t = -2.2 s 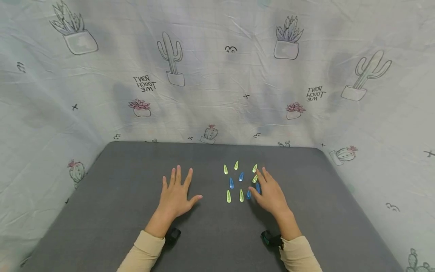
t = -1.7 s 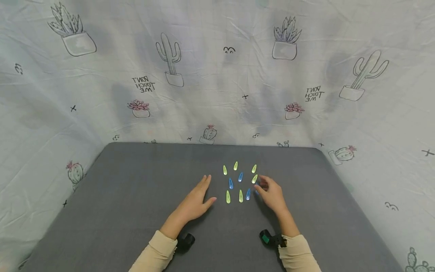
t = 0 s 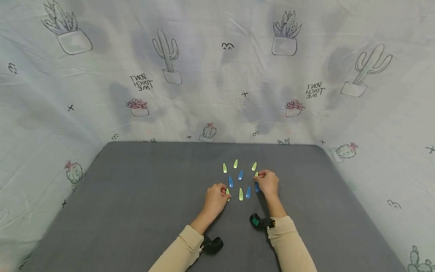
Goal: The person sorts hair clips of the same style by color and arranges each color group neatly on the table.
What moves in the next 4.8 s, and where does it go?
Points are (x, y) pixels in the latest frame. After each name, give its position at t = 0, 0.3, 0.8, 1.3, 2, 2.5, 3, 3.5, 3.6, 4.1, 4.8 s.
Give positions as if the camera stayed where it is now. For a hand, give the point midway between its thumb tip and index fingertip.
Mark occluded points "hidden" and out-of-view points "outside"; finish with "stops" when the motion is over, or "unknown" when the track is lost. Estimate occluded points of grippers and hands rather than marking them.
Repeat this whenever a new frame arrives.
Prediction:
green snap hair clip: (228, 194) (228, 194) (227, 195) (226, 196) (216, 186) (202, 180) (195, 173) stops
green snap hair clip: (256, 176) (256, 176) (256, 176) (257, 177) (257, 176) (256, 177) (256, 176) (256, 175) (256, 175) (256, 172) (238, 172)
left hand: (227, 194) (227, 194) (226, 194) (225, 194) (214, 185) (199, 179) (192, 171) stops
right hand: (255, 177) (256, 176) (256, 176) (257, 176) (257, 176) (257, 177) (256, 176) (256, 175) (256, 175) (256, 172) (237, 172)

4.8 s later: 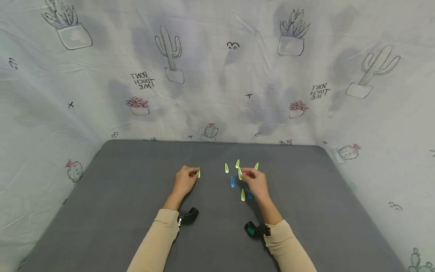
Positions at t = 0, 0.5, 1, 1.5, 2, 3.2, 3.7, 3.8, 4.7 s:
green snap hair clip: (240, 174) (220, 175) (205, 172) stops
right hand: (239, 174) (220, 175) (203, 172) (201, 171) (201, 172) (214, 173) (231, 179) (235, 181) (245, 195)

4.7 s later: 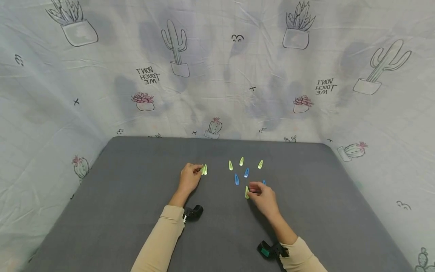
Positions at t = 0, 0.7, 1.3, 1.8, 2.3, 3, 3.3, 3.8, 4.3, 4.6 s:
green snap hair clip: (247, 193) (247, 190) (246, 190) (245, 188) (237, 186) (215, 172) (212, 171) stops
right hand: (246, 190) (246, 190) (246, 189) (242, 187) (235, 184) (213, 171) (211, 169) (210, 168) stops

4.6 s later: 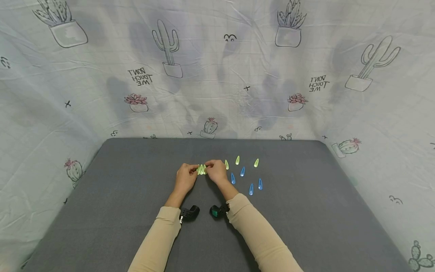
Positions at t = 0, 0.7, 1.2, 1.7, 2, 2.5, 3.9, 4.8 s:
right hand: (203, 167) (205, 166) (220, 163) (240, 162) (253, 161) (258, 163) stops

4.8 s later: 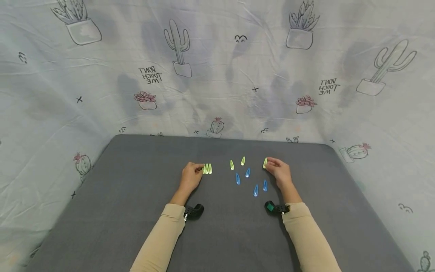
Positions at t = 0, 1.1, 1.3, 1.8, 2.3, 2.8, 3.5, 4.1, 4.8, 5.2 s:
green snap hair clip: (265, 163) (239, 167) (234, 167) (221, 168) (215, 167) stops
right hand: (266, 162) (239, 167) (233, 167) (219, 167) (213, 167) (212, 166) (213, 167) (213, 168) (217, 166) (229, 163)

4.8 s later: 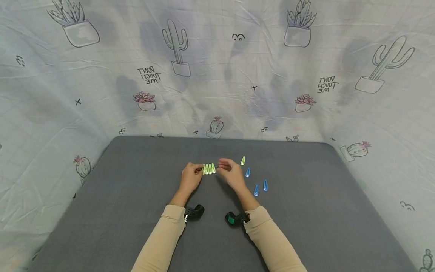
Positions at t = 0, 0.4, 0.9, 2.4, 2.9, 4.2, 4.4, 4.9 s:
green snap hair clip: (243, 161) (243, 161) (243, 161) (243, 159) (242, 160) (221, 167) (219, 166) (217, 167)
right hand: (216, 165) (228, 162) (241, 159) (242, 159) (241, 160) (219, 166) stops

